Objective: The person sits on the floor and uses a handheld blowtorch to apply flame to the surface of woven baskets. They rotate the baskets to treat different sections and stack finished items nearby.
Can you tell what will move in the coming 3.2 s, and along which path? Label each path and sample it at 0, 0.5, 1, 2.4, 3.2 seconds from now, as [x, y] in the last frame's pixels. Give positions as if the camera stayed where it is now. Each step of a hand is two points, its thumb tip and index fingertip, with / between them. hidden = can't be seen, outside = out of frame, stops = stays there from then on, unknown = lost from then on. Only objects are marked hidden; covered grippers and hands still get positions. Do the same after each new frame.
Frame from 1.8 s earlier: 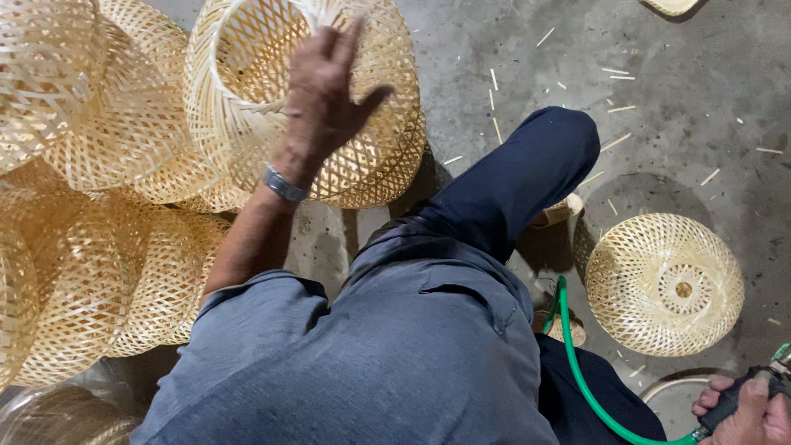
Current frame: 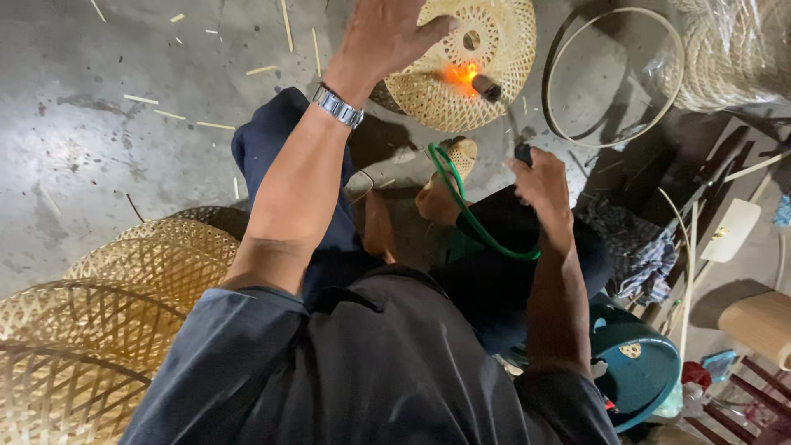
blowtorch with green hose: [513, 126] [509, 104] [537, 109] [482, 4] outside
right hand: [508, 160]/[518, 165] [506, 140]/[510, 149] [533, 145]/[535, 155] [485, 44]/[506, 51] [476, 11]/[495, 13]

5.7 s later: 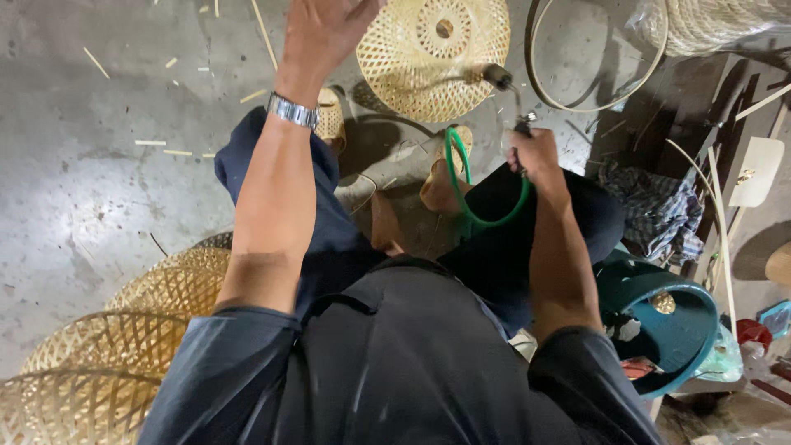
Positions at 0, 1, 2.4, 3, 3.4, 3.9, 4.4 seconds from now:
round woven bamboo basket: [434, 47] [385, 33] outside outside outside outside outside
blowtorch with green hose: [518, 109] outside outside [458, 40] [437, 55] [458, 39] [440, 42]
left hand: [378, 6]/outside [400, 84]/[394, 39] outside outside outside outside outside
right hand: [508, 131]/[511, 143] outside [535, 52]/[531, 52] [466, 136]/[464, 123] [445, 137]/[447, 129] [455, 128]/[456, 120] [455, 126]/[458, 126]

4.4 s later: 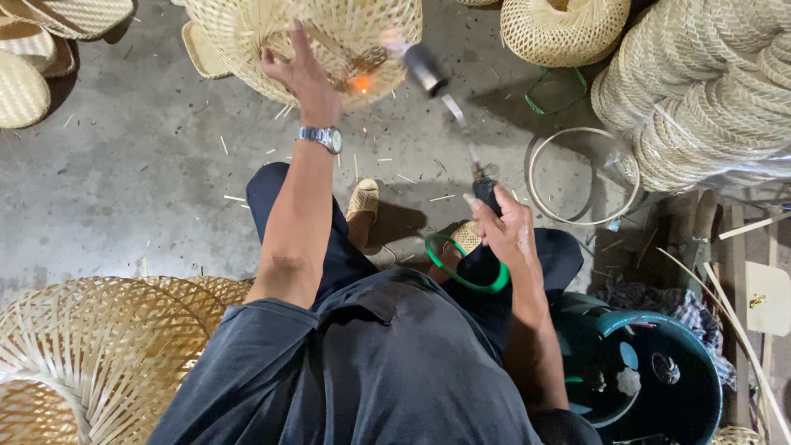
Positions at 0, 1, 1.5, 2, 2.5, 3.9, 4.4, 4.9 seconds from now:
round woven bamboo basket: [315, 40] [333, 24] [306, 26] [356, 38] [320, 26] [332, 57] [330, 67] [315, 55]
blowtorch with green hose: [467, 138] [496, 125] [459, 137] [496, 141] [506, 129] [487, 140] [467, 144] [450, 155]
left hand: [297, 31]/[264, 43] [281, 20]/outside [258, 17]/[265, 1] [298, 23]/[276, 20] [338, 32]/[271, 20] [322, 52]/[273, 50] [314, 65]/[283, 61] [313, 64]/[265, 74]
right hand: [474, 200]/[477, 201] [484, 192]/[489, 189] [479, 203]/[483, 200] [490, 211]/[490, 213] [504, 212]/[502, 216] [488, 207]/[486, 208] [479, 210]/[477, 207] [473, 216]/[471, 212]

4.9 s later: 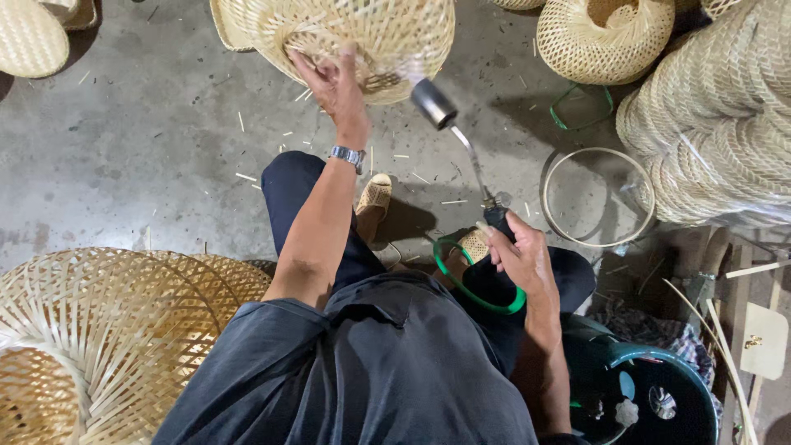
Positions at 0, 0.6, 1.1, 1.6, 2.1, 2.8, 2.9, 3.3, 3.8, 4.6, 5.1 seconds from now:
round woven bamboo basket: [346, 40] [338, 46] [353, 47] [361, 38] [355, 40] [364, 47] [368, 49] [362, 31] [383, 27] [399, 39] [397, 48]
blowtorch with green hose: [473, 163] [466, 171] [480, 154] [513, 146] [501, 151] [517, 143] [506, 142] [552, 116] [529, 83] [513, 96] [616, 44]
left hand: [344, 49]/[291, 52] [337, 48]/[290, 51] [332, 42]/[288, 51] [333, 46]/[290, 43] [355, 50]/[292, 33] [387, 53]/[321, 15] [397, 61]/[333, 14] [403, 90]/[382, 21] [408, 111]/[429, 60] [403, 113]/[433, 98] [395, 123]/[425, 108]
right hand: [488, 229]/[487, 225] [485, 229]/[484, 223] [494, 221]/[493, 215] [505, 216]/[504, 214] [507, 223]/[505, 219] [518, 217]/[514, 217] [522, 216]/[519, 213] [548, 195]/[548, 198] [551, 168]/[555, 167] [544, 165]/[572, 140] [628, 120]/[648, 134]

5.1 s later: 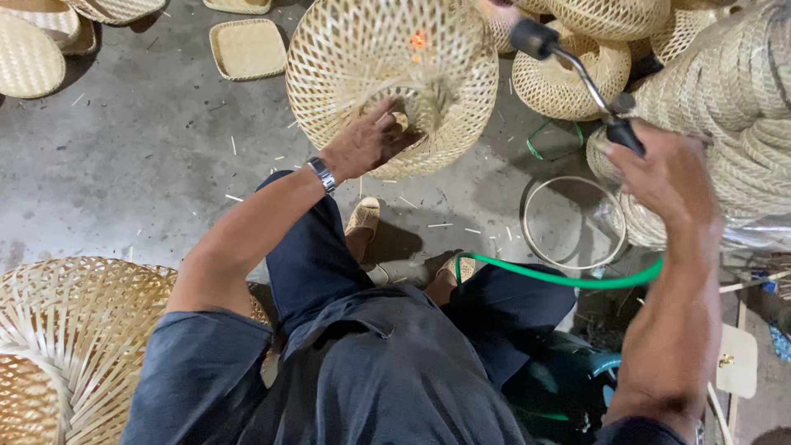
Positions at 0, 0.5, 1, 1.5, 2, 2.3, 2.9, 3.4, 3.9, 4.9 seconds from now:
round woven bamboo basket: [392, 80] [387, 76] [395, 70] [400, 89] [394, 114] [378, 108] [350, 89] [344, 92] [347, 95] [355, 104]
blowtorch with green hose: [586, 82] [579, 115] [577, 127] [591, 121] [589, 99] [592, 121] [577, 143] [538, 185] [535, 175] [532, 182]
left hand: [389, 148]/[416, 134] [373, 123]/[405, 92] [397, 115]/[388, 46] [344, 73]/[357, 47] [340, 100]/[365, 85] [330, 101]/[354, 84] [316, 98]/[341, 79] [310, 89]/[339, 70] [296, 84]/[326, 64] [289, 78]/[322, 62]
right hand: [599, 147]/[618, 159] [619, 188]/[625, 199] [616, 201]/[615, 204] [628, 205]/[621, 207] [626, 179]/[618, 177] [629, 195]/[624, 199] [618, 212]/[609, 213] [592, 247]/[587, 251] [585, 250]/[578, 253] [585, 250]/[577, 248]

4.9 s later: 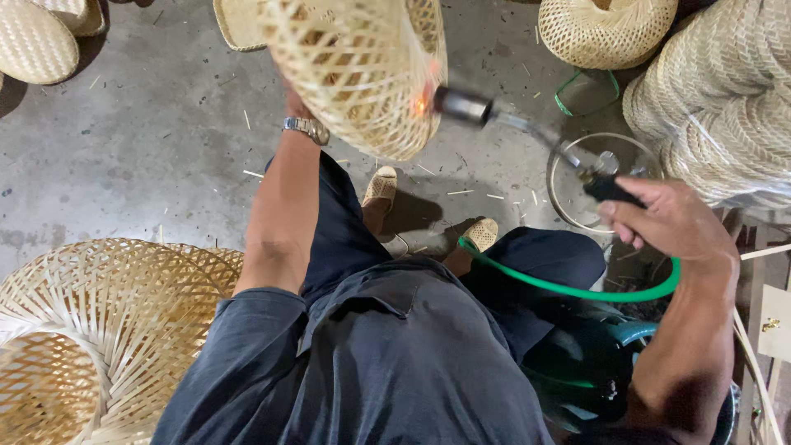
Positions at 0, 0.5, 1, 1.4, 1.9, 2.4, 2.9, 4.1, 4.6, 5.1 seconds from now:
round woven bamboo basket: [356, 68] [357, 64] [353, 60] [347, 66] [358, 69] [368, 73] [368, 70] [357, 63] [375, 72] [393, 90]
blowtorch with green hose: [549, 140] [539, 170] [549, 145] [549, 148] [543, 149] [548, 145] [536, 160] [538, 146] [553, 120] [559, 78]
left hand: [284, 44]/[318, 24] [265, 35]/[303, 9] [292, 42]/[301, 17] [296, 57]/[320, 39] [271, 39]/[313, 16] [275, 42]/[316, 18] [278, 44]/[324, 25] [293, 46]/[299, 24] [314, 49]/[329, 53] [338, 62]/[367, 60]
right hand: [607, 210]/[598, 209] [594, 217]/[593, 203] [601, 212]/[593, 213] [605, 205]/[599, 205] [598, 213]/[591, 215] [597, 211]/[593, 207] [596, 217]/[590, 216] [597, 216]/[590, 219] [602, 194]/[598, 201] [620, 163]/[611, 163]

